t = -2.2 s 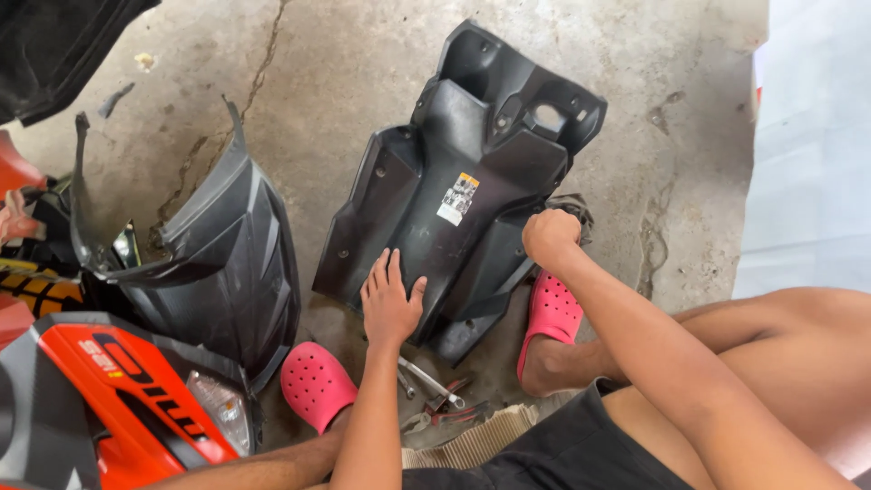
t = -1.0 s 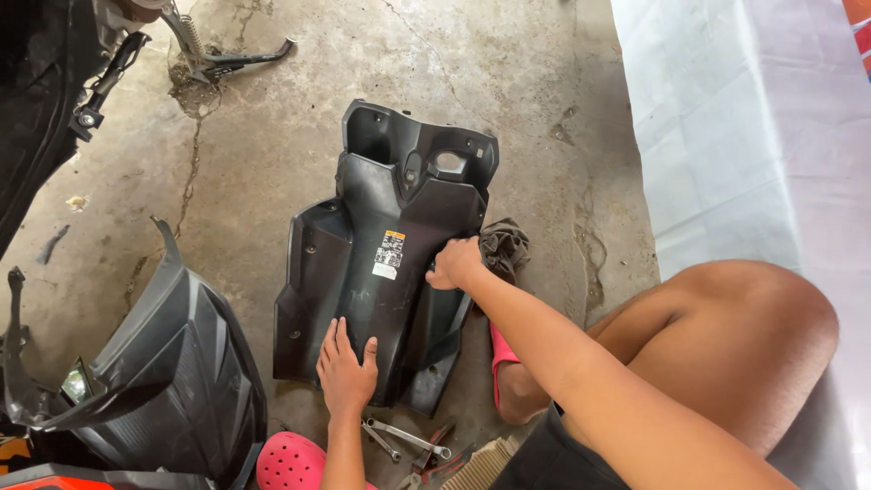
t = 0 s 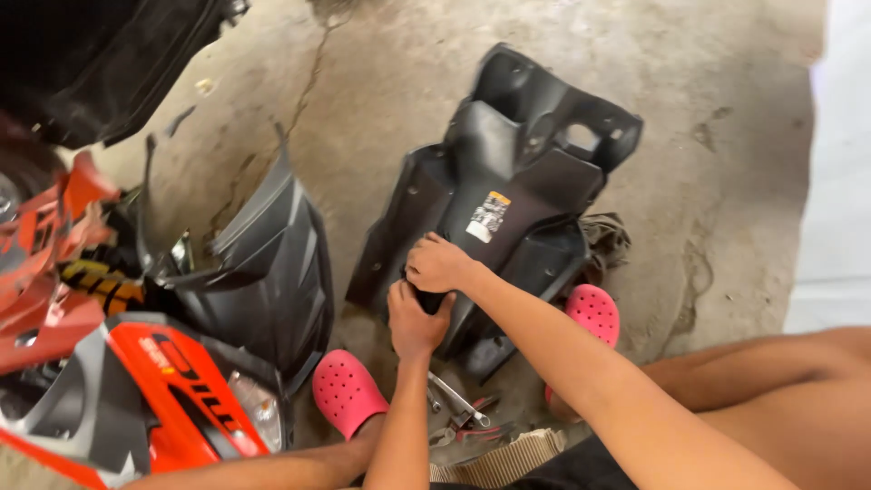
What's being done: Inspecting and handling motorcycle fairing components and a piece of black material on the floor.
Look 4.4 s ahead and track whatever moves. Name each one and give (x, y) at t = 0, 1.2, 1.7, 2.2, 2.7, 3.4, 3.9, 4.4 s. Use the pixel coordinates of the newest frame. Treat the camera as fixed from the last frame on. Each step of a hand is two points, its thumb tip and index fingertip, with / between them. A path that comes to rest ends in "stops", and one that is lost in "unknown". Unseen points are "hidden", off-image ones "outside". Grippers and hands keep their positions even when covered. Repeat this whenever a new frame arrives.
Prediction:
small black cloth: (429, 295) hidden (402, 246) (361, 260) (350, 301) (425, 161) (434, 171) (489, 137)
left hand: (455, 299)/(415, 280) (443, 306)/(414, 290) (448, 298)/(415, 290) (444, 294)/(416, 290) (431, 300)/(418, 293) (444, 296)/(410, 284) (447, 300)/(413, 288) (470, 319)/(410, 278)
right hand: (406, 274)/(418, 272) (356, 316)/(375, 306) (408, 252)/(409, 241) (357, 265)/(365, 264) (353, 283)/(358, 292) (418, 172)/(423, 163) (423, 203)/(429, 206) (494, 176)/(493, 162)

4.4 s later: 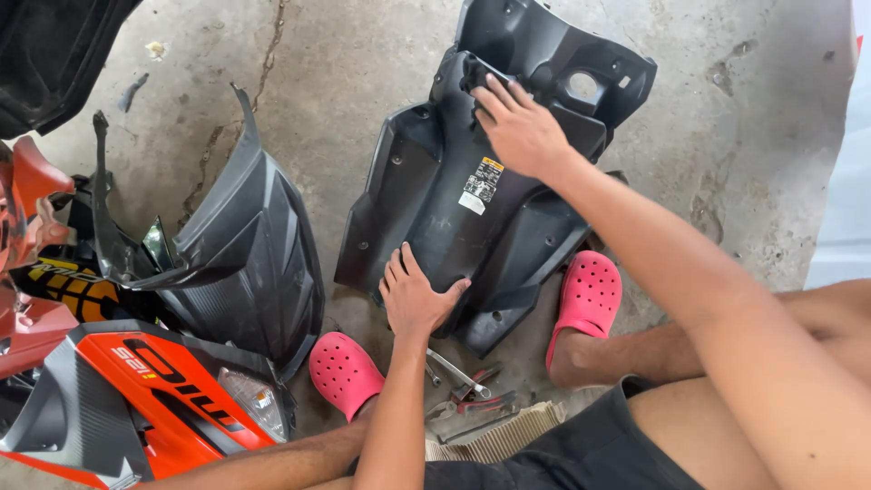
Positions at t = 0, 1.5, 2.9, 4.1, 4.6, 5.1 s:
small black cloth: (476, 82) (486, 258) (424, 286) (491, 171) (485, 233) (490, 227)
left hand: (470, 283)/(404, 246) (458, 264)/(433, 233) (409, 243)/(410, 227) (436, 266)/(409, 241) stops
right hand: (485, 127)/(484, 112) (486, 263)/(475, 243) (418, 310)/(409, 275) (461, 216)/(488, 175) (450, 261)/(483, 236) (474, 251)/(491, 232)

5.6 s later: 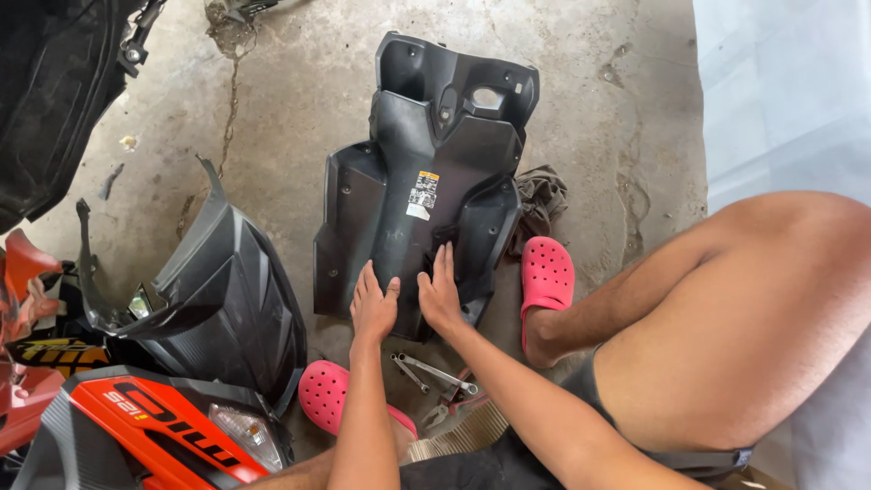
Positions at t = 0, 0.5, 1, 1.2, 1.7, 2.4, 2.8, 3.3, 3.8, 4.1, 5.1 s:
small black cloth: (442, 246) (419, 215) (414, 133) (422, 111) (430, 106) (377, 90) (379, 88) (381, 87) (383, 85) hidden hidden
left hand: (395, 279)/(371, 262) (401, 279)/(374, 268) (382, 266)/(362, 274) stops
right hand: (424, 275)/(445, 244) (410, 256)/(422, 222) (421, 176)/(418, 135) (408, 163)/(426, 124) (411, 170)/(422, 125) (377, 94)/(406, 100) (405, 121)/(398, 102) (378, 109)/(384, 107) (371, 82)/(386, 94) (370, 87)/(393, 111) unknown

